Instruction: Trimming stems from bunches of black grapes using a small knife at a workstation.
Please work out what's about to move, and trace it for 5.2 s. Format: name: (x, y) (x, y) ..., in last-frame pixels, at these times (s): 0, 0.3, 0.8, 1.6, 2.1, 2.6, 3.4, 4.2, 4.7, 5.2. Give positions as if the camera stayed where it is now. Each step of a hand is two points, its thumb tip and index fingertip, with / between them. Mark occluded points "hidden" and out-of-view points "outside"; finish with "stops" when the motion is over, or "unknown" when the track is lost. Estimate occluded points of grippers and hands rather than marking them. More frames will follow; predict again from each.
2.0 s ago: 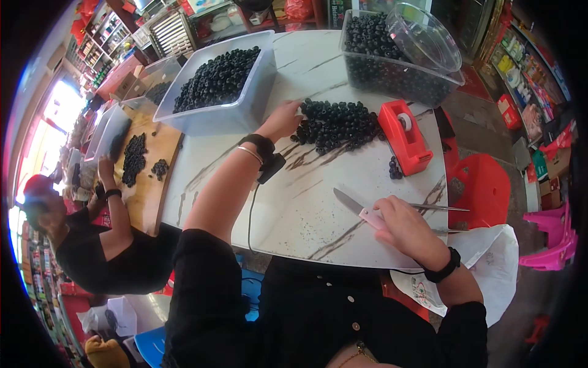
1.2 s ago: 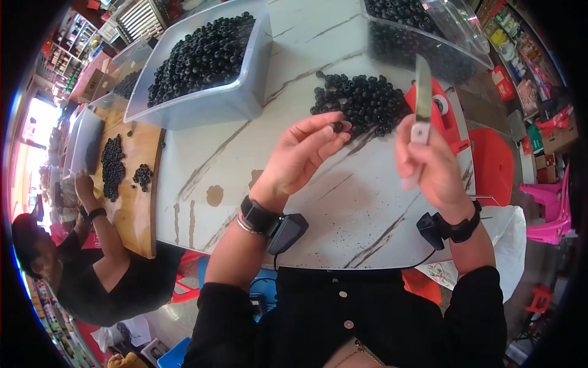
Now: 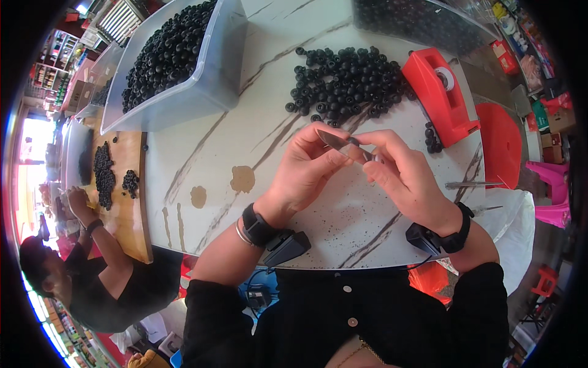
small knife with pink handle: (362, 155) (363, 155) (368, 134) (375, 136) (378, 136) (367, 142) (367, 160) (378, 129) stops
black grape: (353, 143) (353, 143) (362, 158) hidden hidden hidden hidden hidden hidden hidden
black grape: (290, 107) (290, 107) (290, 107) (293, 116) (362, 165) (350, 144) (355, 145) (331, 131) hidden hidden
black grape: (316, 119) (316, 119) (316, 119) (316, 119) (316, 119) (316, 119) (316, 119) (315, 122) (314, 124) (359, 154)
left hand: (342, 151)/(344, 133) (342, 153)/(343, 136) (352, 161)/(354, 147) (297, 122)/(291, 114) (359, 169)/(364, 155) (347, 148)/(346, 134) (347, 155)/(342, 147) (326, 124)/(328, 123) (317, 128)/(315, 119) (354, 160)/(356, 144)
right hand: (370, 166)/(362, 140) (369, 166)/(363, 145) (373, 153)/(363, 141) (373, 158)/(362, 148) (370, 158)/(367, 151) (383, 149)/(362, 138) (371, 168)/(361, 147) (375, 154)/(366, 143) stops

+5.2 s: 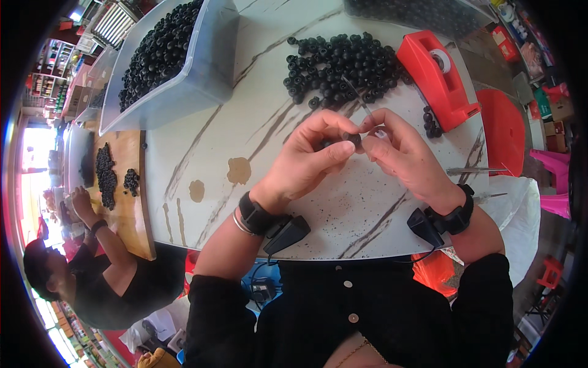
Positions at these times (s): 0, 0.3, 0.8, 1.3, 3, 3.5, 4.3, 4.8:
small knife with pink handle: (371, 117) (371, 115) (357, 131) (361, 142) (373, 120) (375, 116) (358, 124) (362, 142)
black grape: (354, 140) (346, 130) (345, 127) (350, 129) hidden hidden hidden hidden
black grape: (314, 103) (314, 103) (314, 103) (314, 103) (315, 107) (358, 144) (349, 126) (351, 127)
left hand: (348, 146)/(350, 129) (341, 135)/(342, 118) (341, 136)/(340, 123) (342, 140)/(336, 130) (313, 116)/(312, 102) (357, 156)/(364, 136) (337, 129)/(343, 115) (342, 137)/(337, 131)

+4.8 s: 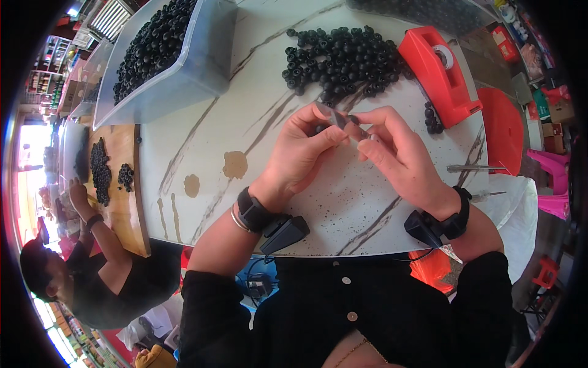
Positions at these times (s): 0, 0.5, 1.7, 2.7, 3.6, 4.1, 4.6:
small knife with pink handle: (363, 136) (362, 132) (375, 110) (372, 112) (364, 126) (363, 134) (369, 119)
black grape: (328, 99) hidden (329, 103) (358, 138) (352, 125) stops
left hand: (342, 131)/(337, 124) (343, 133)/(340, 123) (327, 110)/(324, 101) (357, 149)/(356, 133) (347, 129)/(347, 121) (346, 130)/(338, 126) (350, 132)/(344, 124)
right hand: (365, 146)/(358, 123) (370, 142)/(361, 125) (373, 132)/(359, 123) (368, 136)/(370, 132) (381, 131)/(363, 120) (372, 144)/(362, 122) (375, 129)/(363, 123)

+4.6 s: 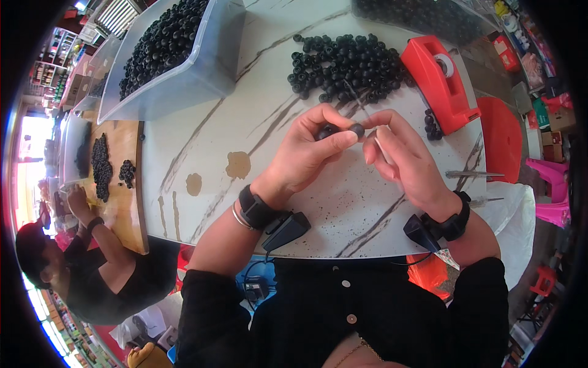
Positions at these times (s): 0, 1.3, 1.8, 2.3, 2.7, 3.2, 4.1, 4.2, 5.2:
small knife with pink handle: (371, 123) (365, 142) (365, 139) (379, 127) (363, 132) (365, 141) (365, 143) (364, 143) (374, 117)
left hand: (352, 136)/(346, 128) (349, 139)/(340, 132) (350, 138)/(342, 131) (356, 148)/(351, 140) (349, 134)/(344, 128) (344, 135)/(342, 125) (347, 137)/(340, 130) (347, 137)/(340, 130) (350, 140)/(345, 133)
right hand: (376, 133)/(365, 127) (374, 150)/(363, 132) (372, 149)/(363, 134) (371, 142)/(365, 133) (379, 142)/(361, 125) (374, 149)/(357, 124) (372, 151)/(357, 125) (372, 151)/(357, 125) (378, 138)/(368, 123)

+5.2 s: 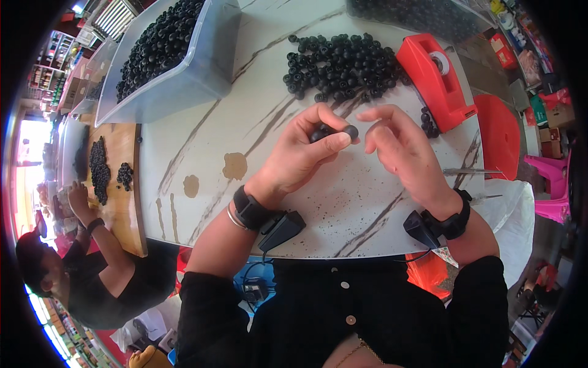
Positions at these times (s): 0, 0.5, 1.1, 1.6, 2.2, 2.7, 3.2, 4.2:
small knife with pink handle: (369, 115) (382, 115) (377, 111) (382, 108) (387, 103) (390, 103) (364, 125) (364, 134)
black grape: (350, 132) (360, 147) hidden hidden hidden hidden hidden hidden
black grape: (321, 98) (321, 98) (322, 104) (322, 108) (361, 134) (356, 139) (352, 123) (353, 128)
left hand: (345, 139)/(341, 132) (356, 153)/(353, 142) (317, 96)/(318, 92) (324, 117)/(322, 103) (353, 129)/(366, 129) (353, 143)/(357, 130) (347, 130)/(343, 119) (348, 136)/(341, 128)

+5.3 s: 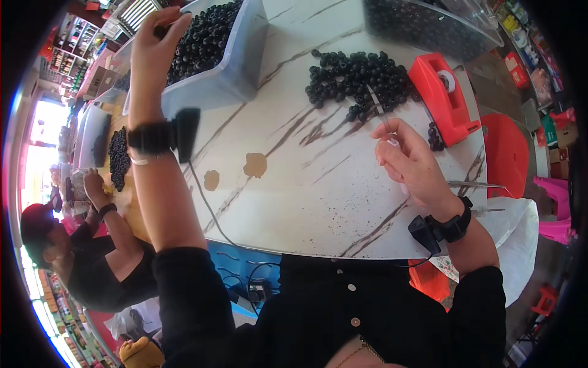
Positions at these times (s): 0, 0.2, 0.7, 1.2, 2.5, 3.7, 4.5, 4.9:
small knife with pink handle: (385, 122) (387, 119) (391, 121) (389, 119) (376, 147) (416, 99) (379, 134) (377, 140)
black grape: (354, 112) (354, 112) (356, 114) (361, 120) (367, 133) hidden hidden hidden
black grape: hidden hidden hidden hidden (381, 124) (383, 124) (366, 125) (368, 125)
left hand: (189, 15)/(184, 10) (243, 14)/outside (353, 123)/(353, 109) (357, 123)/(366, 108) (358, 140)/(359, 129) (377, 127)/(383, 123) (360, 132)/(356, 123) (359, 134)/(355, 125)
right hand: (383, 145)/(376, 136) (384, 142)/(377, 133) (387, 143)/(379, 132) (396, 131)/(381, 127) (380, 154)/(373, 137) (408, 116)/(400, 108) (389, 138)/(375, 125) (381, 148)/(376, 126)

